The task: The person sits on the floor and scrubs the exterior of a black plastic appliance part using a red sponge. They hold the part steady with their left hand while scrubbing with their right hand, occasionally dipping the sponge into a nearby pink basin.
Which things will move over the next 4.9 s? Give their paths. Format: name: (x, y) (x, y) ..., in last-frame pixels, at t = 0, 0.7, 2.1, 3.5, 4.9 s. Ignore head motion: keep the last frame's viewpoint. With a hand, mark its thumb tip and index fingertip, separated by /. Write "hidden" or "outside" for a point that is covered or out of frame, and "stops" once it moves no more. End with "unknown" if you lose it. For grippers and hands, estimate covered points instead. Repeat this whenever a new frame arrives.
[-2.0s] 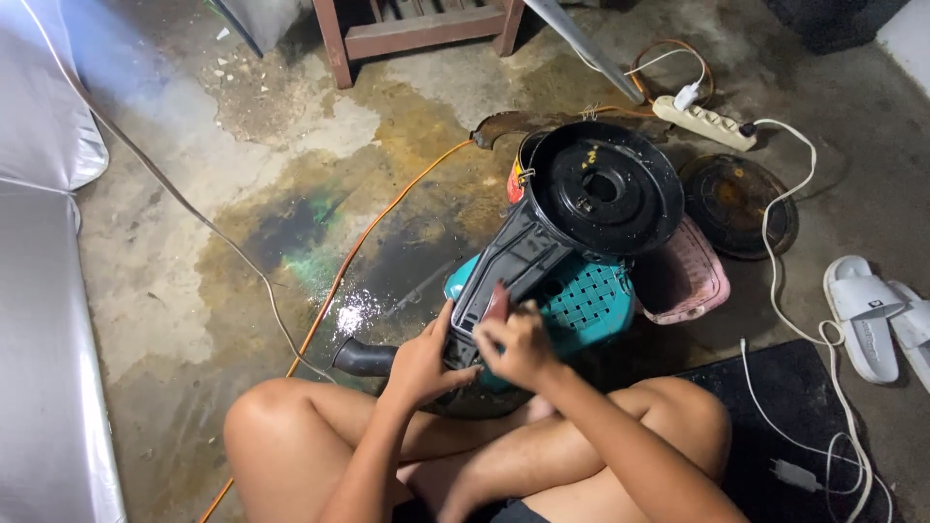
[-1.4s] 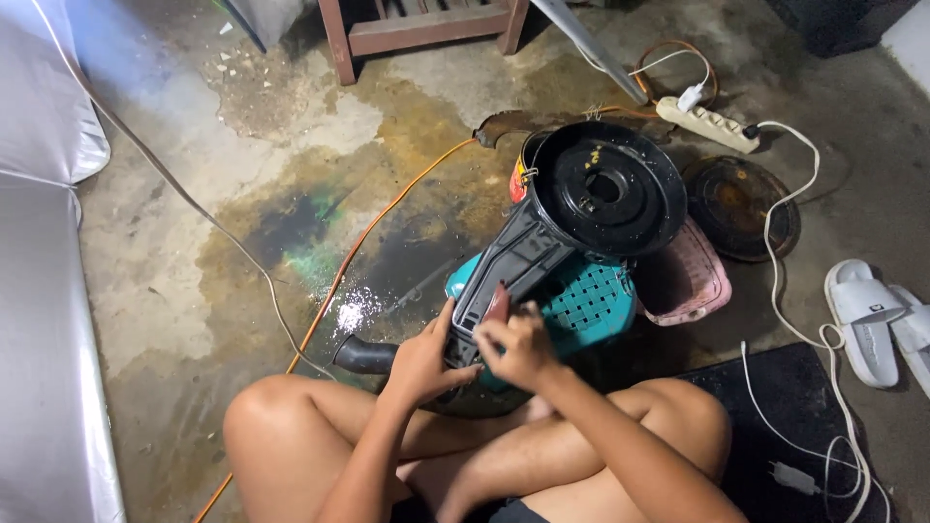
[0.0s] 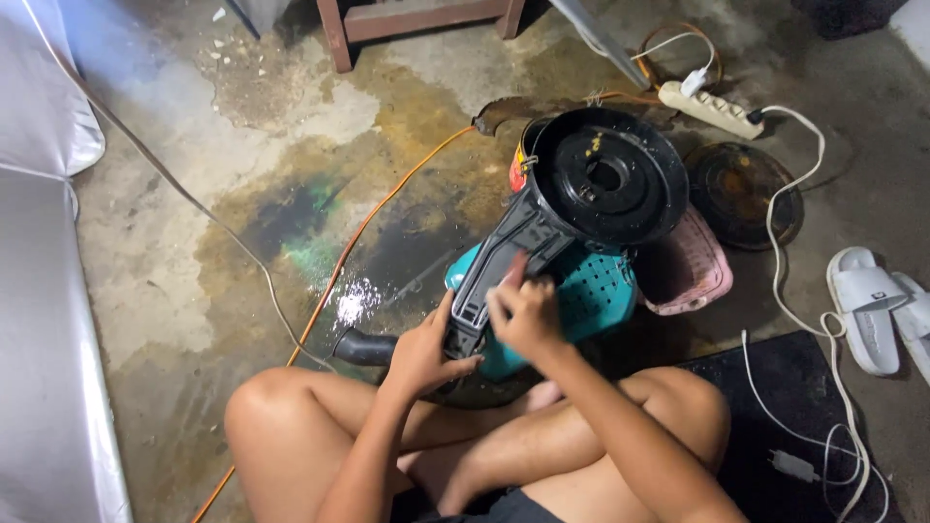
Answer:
red scrubbing pad: (516, 272) (495, 300) (513, 277) (499, 296) (515, 275)
right hand: (491, 299)/(499, 303) (476, 327)/(481, 328) (487, 305)/(494, 309) (478, 325)/(483, 328) (486, 304)/(495, 308)

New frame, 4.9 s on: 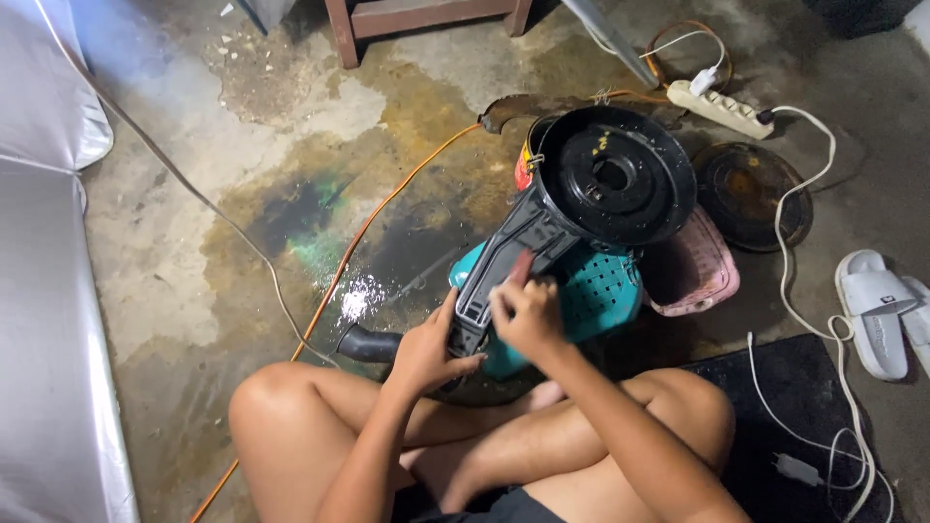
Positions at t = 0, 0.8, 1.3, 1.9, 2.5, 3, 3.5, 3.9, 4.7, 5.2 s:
red scrubbing pad: (520, 269) (510, 285) (508, 281) (518, 272) (533, 264) (499, 299) (531, 265) (511, 280) (516, 279) (503, 292)
right hand: (491, 297)/(500, 301) (484, 313)/(493, 321) (489, 305)/(498, 314) (493, 299)/(502, 306) (500, 291)/(505, 295) (479, 329)/(483, 333) (502, 294)/(506, 293) (489, 303)/(501, 312) (490, 305)/(499, 311) (483, 316)/(492, 323)

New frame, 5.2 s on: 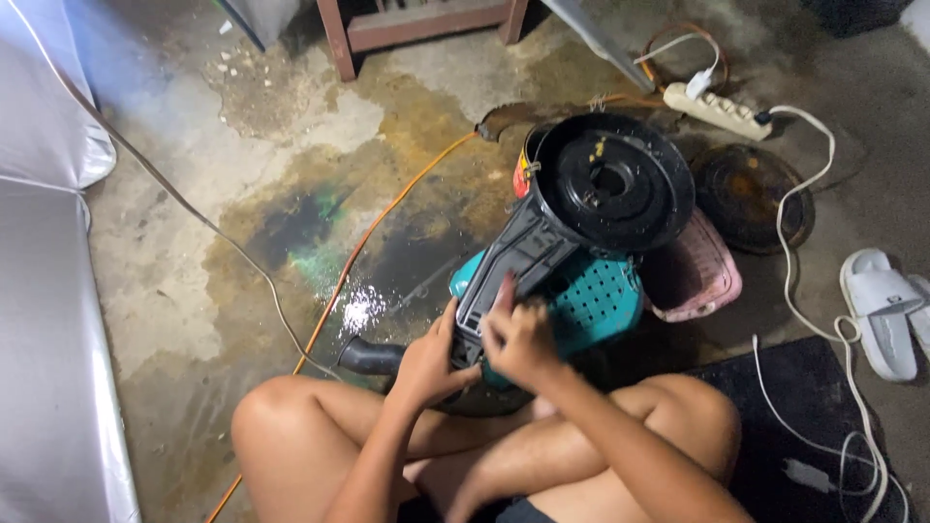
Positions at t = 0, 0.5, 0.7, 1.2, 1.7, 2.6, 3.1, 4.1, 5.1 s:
red scrubbing pad: (504, 295) (531, 269) (502, 303) (521, 276) (516, 283) (721, 233) (723, 232) (727, 227) (485, 286)
right hand: (486, 320)/(495, 327) (503, 298)/(507, 297) (483, 335)/(488, 334) (494, 302)/(505, 310) (497, 304)/(506, 308) (674, 260)/(674, 248) (644, 274)/(648, 276) (688, 236)/(701, 215) (477, 338)/(468, 293)

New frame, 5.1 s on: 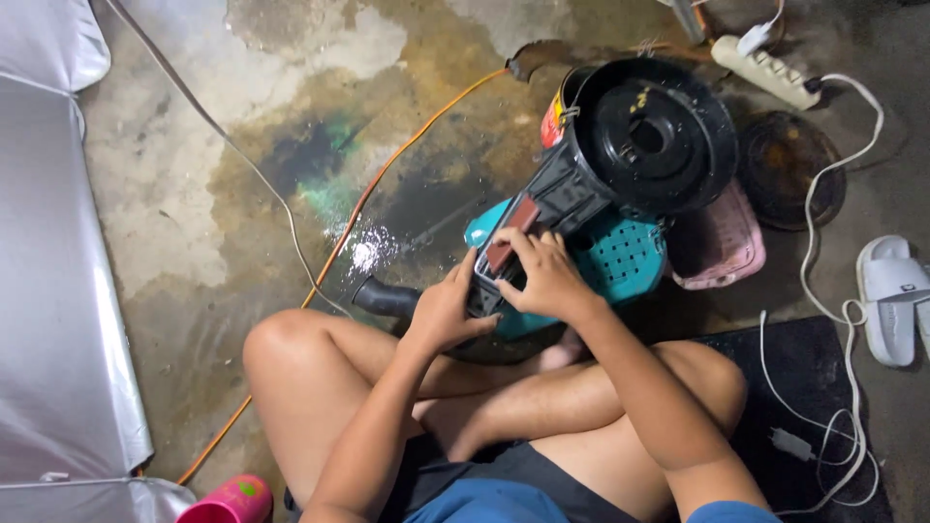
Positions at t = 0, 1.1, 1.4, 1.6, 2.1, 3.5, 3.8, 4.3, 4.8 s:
red scrubbing pad: (511, 232) (512, 240) (513, 240) (508, 247) (520, 246) (528, 242) (536, 234) stops
left hand: (491, 324)/(470, 247) (483, 287)/(497, 267) (483, 275)/(491, 268) (481, 272)/(491, 267) (499, 276)/(494, 269) (504, 323)/(475, 258) (503, 318)/(478, 257) (498, 315)/(492, 252) (495, 319)/(492, 255)
right hand: (498, 283)/(494, 238) (491, 266)/(505, 258) (488, 275)/(503, 258) (492, 283)/(501, 266) (496, 261)/(545, 218) (503, 247)/(526, 232) (509, 240)/(550, 212) (504, 242)/(533, 193) (492, 262)/(501, 250)

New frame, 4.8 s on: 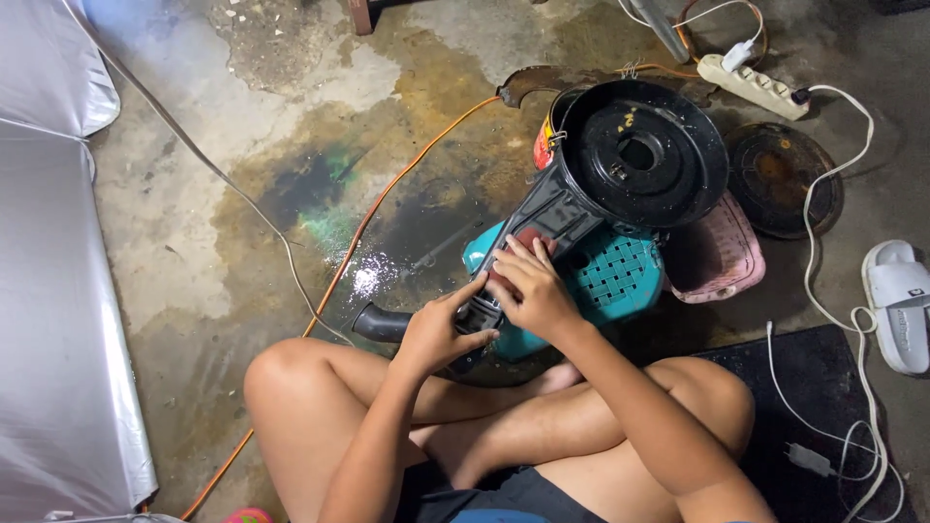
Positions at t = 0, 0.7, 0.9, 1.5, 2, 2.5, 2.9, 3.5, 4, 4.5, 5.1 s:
red scrubbing pad: (523, 250) (531, 244) (519, 251) (528, 230) (514, 242) (511, 248) (515, 238) (508, 247) (518, 235) (522, 231) (524, 229)
left hand: (490, 339)/(484, 276) (489, 346)/(465, 273) stops
right hand: (485, 282)/(494, 270) (496, 279)/(489, 267) (492, 287)/(479, 278) (502, 270)/(493, 264) (486, 282)/(482, 278) (482, 293)/(480, 292) (485, 276)/(482, 274) (485, 291)/(479, 290) (482, 278)/(478, 274) (497, 272)/(489, 269) (499, 268)/(488, 264)

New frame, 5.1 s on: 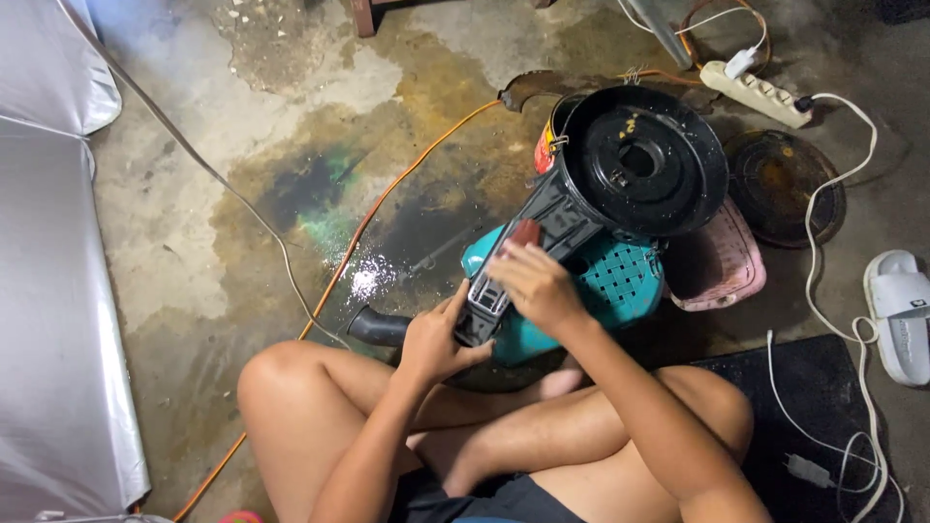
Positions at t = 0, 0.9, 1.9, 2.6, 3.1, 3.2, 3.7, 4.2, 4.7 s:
red scrubbing pad: (523, 238) (537, 233) (518, 249) (515, 255) (519, 249) (516, 253) (515, 254) (519, 248) (526, 237)
right hand: (498, 278)/(487, 273) (507, 269)/(503, 263) (491, 288)/(483, 287) (475, 299)/(481, 302) (481, 286)/(490, 297) (480, 293)/(489, 301) (476, 299)/(483, 302) (476, 288)/(487, 298) (486, 277)/(495, 283)

